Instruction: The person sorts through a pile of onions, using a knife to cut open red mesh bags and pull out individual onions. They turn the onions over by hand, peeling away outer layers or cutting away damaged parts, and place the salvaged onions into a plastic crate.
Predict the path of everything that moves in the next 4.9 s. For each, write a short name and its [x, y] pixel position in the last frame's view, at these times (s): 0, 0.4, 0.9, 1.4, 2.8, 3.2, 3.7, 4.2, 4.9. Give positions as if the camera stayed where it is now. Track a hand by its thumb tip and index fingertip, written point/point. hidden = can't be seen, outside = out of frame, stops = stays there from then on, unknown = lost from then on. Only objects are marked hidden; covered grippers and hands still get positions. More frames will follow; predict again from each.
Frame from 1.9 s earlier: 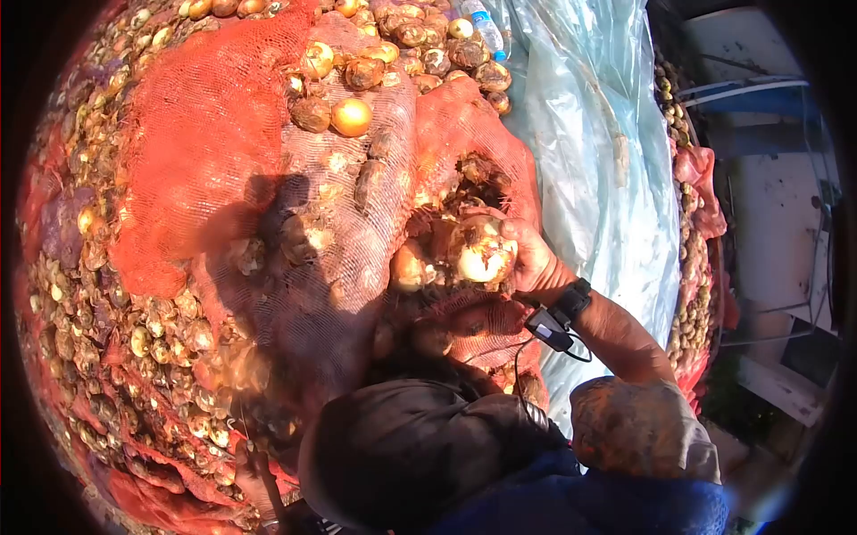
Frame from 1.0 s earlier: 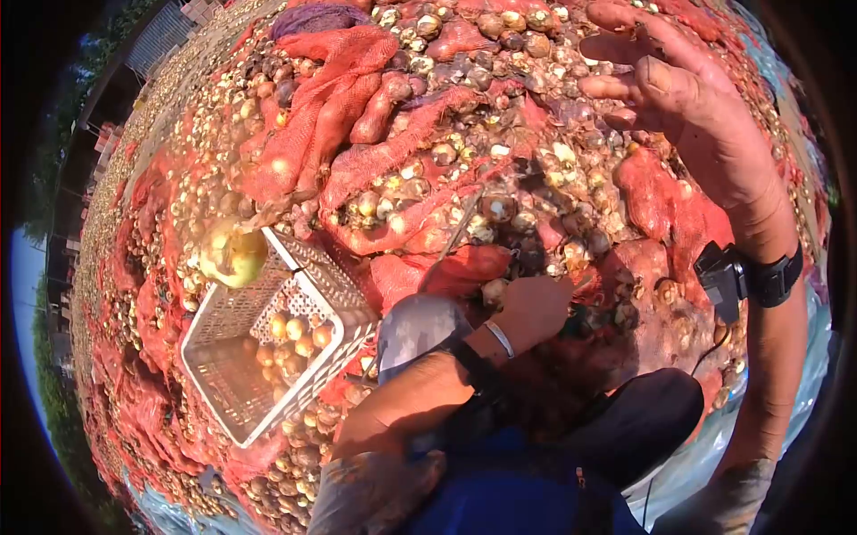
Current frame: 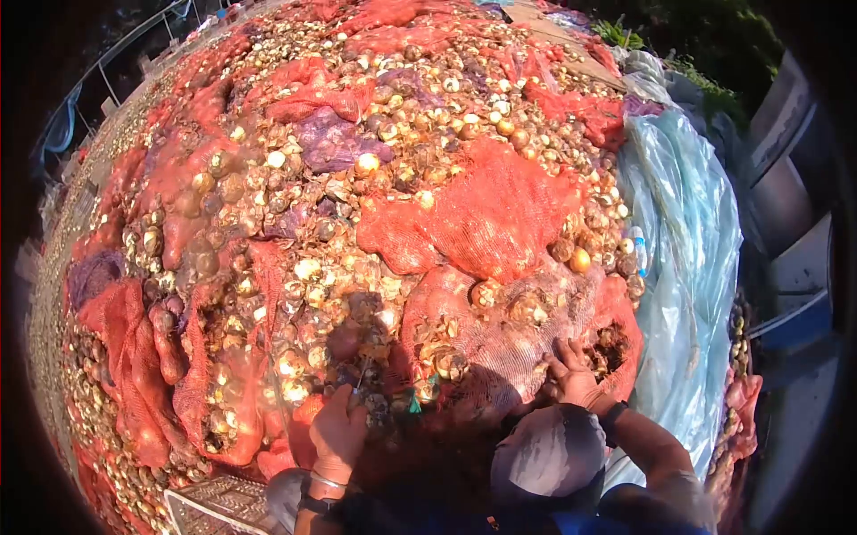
white plastic crate: [221, 511] hidden hidden hidden [224, 507] [219, 509] [221, 533] [215, 521] [237, 517]
hooked metal rod: [284, 408] [284, 408] [284, 408] [284, 408] [264, 391] [261, 412] [378, 290] [434, 315] [442, 320]
left hand: [362, 407]/[349, 387] [353, 415]/[337, 395] [355, 418]/[341, 399] [362, 408]/[347, 390] [220, 509]/[213, 507] [221, 505]/[213, 503] [237, 523]/[228, 518] [210, 508]/[205, 505] [205, 492]/[210, 496]
right hand: [546, 384]/[546, 358] [541, 331]/[528, 338] [570, 326]/[581, 310] [536, 375]/[548, 342] [268, 421]/[277, 411] [270, 396]/[272, 399] [426, 213]/[418, 226] [476, 260]/[465, 270] [462, 269]/[453, 277]

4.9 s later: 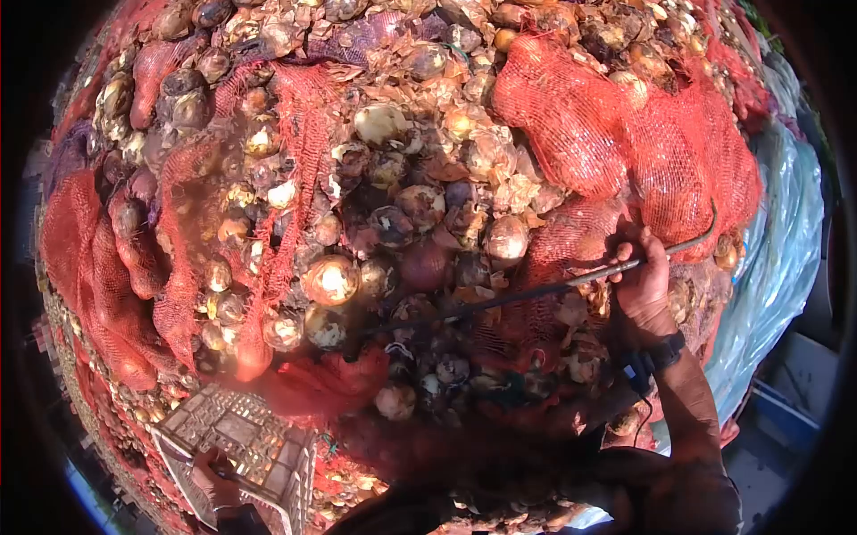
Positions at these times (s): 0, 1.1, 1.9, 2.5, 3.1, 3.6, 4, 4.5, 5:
white plastic crate: [238, 461] [228, 516] outside hidden hidden hidden hidden hidden hidden
hooked metal rod: [583, 278] [712, 420] hidden hidden hidden hidden hidden hidden hidden
left hand: [203, 453]/[208, 454] [246, 506]/[239, 505] outside unknown
right hand: [649, 229]/[626, 227] [809, 382]/[797, 372] unknown

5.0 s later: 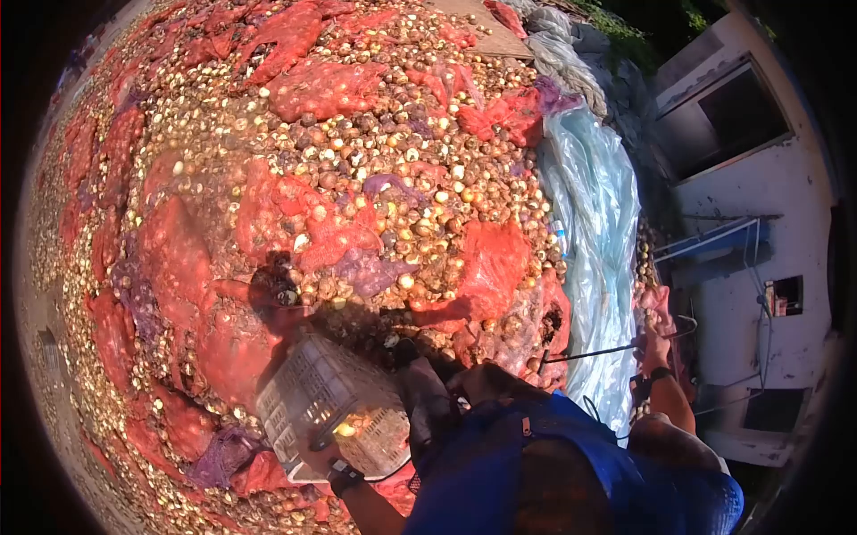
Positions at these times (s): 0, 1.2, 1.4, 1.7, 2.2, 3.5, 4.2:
white plastic crate: [335, 408] [308, 356] [295, 282] [309, 268] [309, 287] [287, 292] [286, 291]
hooked metal rod: [613, 350] [578, 273] [578, 260] [587, 261] [585, 207] hidden [487, 107]
left hand: [326, 435]/[311, 427] [264, 344]/[266, 339] [251, 216]/[251, 215] [262, 180]/[263, 180] [267, 209]/[268, 212] [232, 212]/[234, 210] [223, 217]/[231, 219]
right hand: [647, 326]/[645, 328] [597, 239]/[597, 244] [592, 221]/[593, 225] [591, 226]/[592, 228] [583, 177]/[584, 179] [417, 55]/[416, 56] [461, 82]/[463, 84]

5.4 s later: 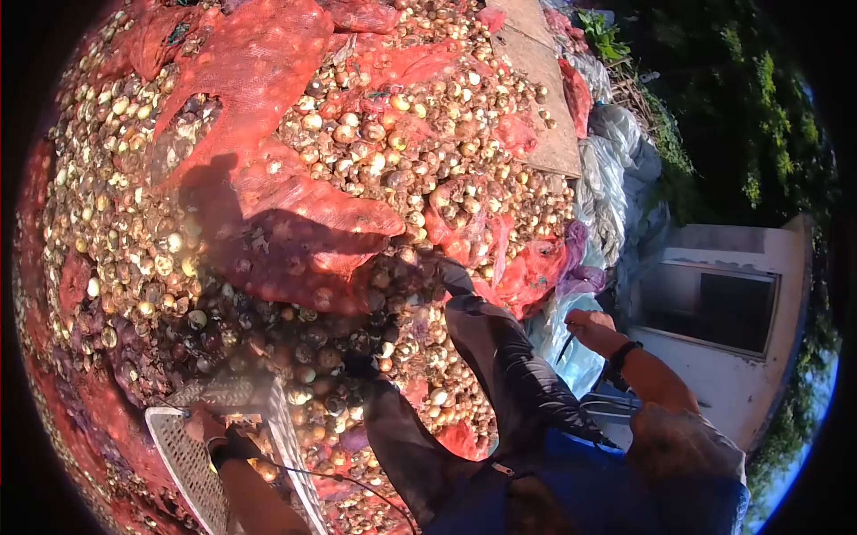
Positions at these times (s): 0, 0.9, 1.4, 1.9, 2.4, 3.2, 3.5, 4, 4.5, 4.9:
small knife: hidden [413, 261] [394, 225] [355, 247] [351, 251] [350, 248] [352, 252] [362, 247] [364, 249] [365, 259]
hooked metal rod: [568, 344] [397, 76] [410, 81] stops
brownish yellow onion: hidden [398, 102] [398, 102] [398, 102] [398, 102] [406, 128] [403, 126] [426, 91] [266, 398] hidden
torn red mesh bag with green tie: hidden [390, 121] [390, 121] [385, 114] [396, 144] [402, 135] stops
left hand: [198, 399]/[202, 406] [424, 254]/[406, 258] [425, 224]/[413, 226] [386, 240]/[376, 249] [376, 244]/[361, 244] [376, 247]/[360, 245] [377, 252]/[360, 249] [384, 259]/[370, 256] [384, 258]/[369, 261] [390, 260]/[374, 259]
right hand: [571, 326]/[569, 321] [429, 71]/[425, 57] [408, 149]/[398, 141] [393, 122]/[395, 114] [394, 172]/[390, 171] [411, 126]/[405, 115] [404, 125]/[399, 121] [425, 90]/[418, 80] [324, 142]/[293, 139] [402, 120]/[403, 116]

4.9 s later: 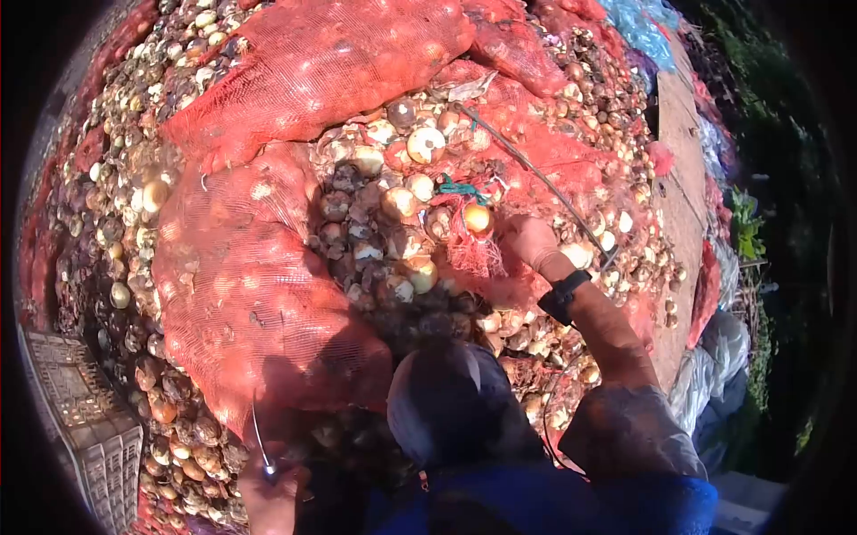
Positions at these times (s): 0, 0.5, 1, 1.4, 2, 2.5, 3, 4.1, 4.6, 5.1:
small knife: [260, 439] [273, 445] [257, 438] [249, 441] [254, 460] [252, 441] [245, 437] [250, 442] [288, 451] [285, 462]
golden onion: [477, 218] [489, 225] [555, 233] hidden hidden hidden hidden hidden hidden hidden
blemished white onion: [426, 144] [426, 144] [426, 144] [424, 143] [421, 140] [443, 167] [527, 215] hidden hidden hidden
yellow onion with loose skin: hidden hidden hidden hidden hidden hidden hidden [492, 285] [461, 177] [412, 260]
left hand: [299, 473]/[279, 448] [307, 471]/[285, 446] [299, 471]/[281, 449] [297, 480]/[280, 459] [302, 476]/[284, 460] [299, 467]/[279, 450] [301, 454]/[280, 436] [299, 476]/[273, 452] [318, 492]/[300, 469] [318, 501]/[298, 475]
right hand: [501, 231]/[505, 225] [490, 232]/[493, 215] [579, 198]/[544, 203] [187, 18]/[202, 7] [416, 152]/[421, 124] [468, 141]/[433, 142] [535, 230]/[545, 210] [486, 297]/[496, 280] [476, 140]/[446, 153] [418, 271]/[397, 248]

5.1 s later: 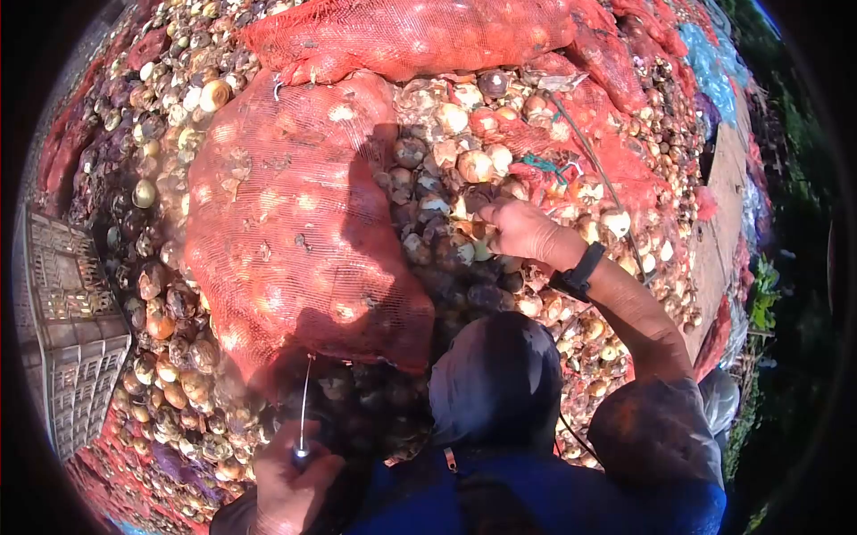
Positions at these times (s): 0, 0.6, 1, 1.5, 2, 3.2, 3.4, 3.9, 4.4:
small knife: [304, 408] [310, 386] [309, 392] [303, 392] [305, 385] [315, 377] [265, 270] [291, 277] [304, 395]
papery tan onion: hidden [512, 217] [557, 193] [588, 187] [588, 187] hidden hidden hidden hidden
pair of yellow onions: hidden hidden hidden [560, 245] [554, 229] hidden hidden hidden hidden
left hand: [333, 459]/[315, 426] [341, 437]/[323, 407] [337, 443]/[321, 409] [334, 442]/[317, 407] [342, 437]/[328, 403] [324, 427]/[314, 398] [281, 311]/[269, 301] [304, 310]/[305, 316] [316, 422]/[319, 425]
right hand: [487, 236]/[472, 208] [529, 199]/[503, 204] [549, 166]/[539, 165] [544, 223]/[550, 208] [565, 214]/[537, 207] [461, 122]/[455, 118] [495, 173]/[487, 169] [474, 183]/[467, 176] [340, 314]/[324, 286]

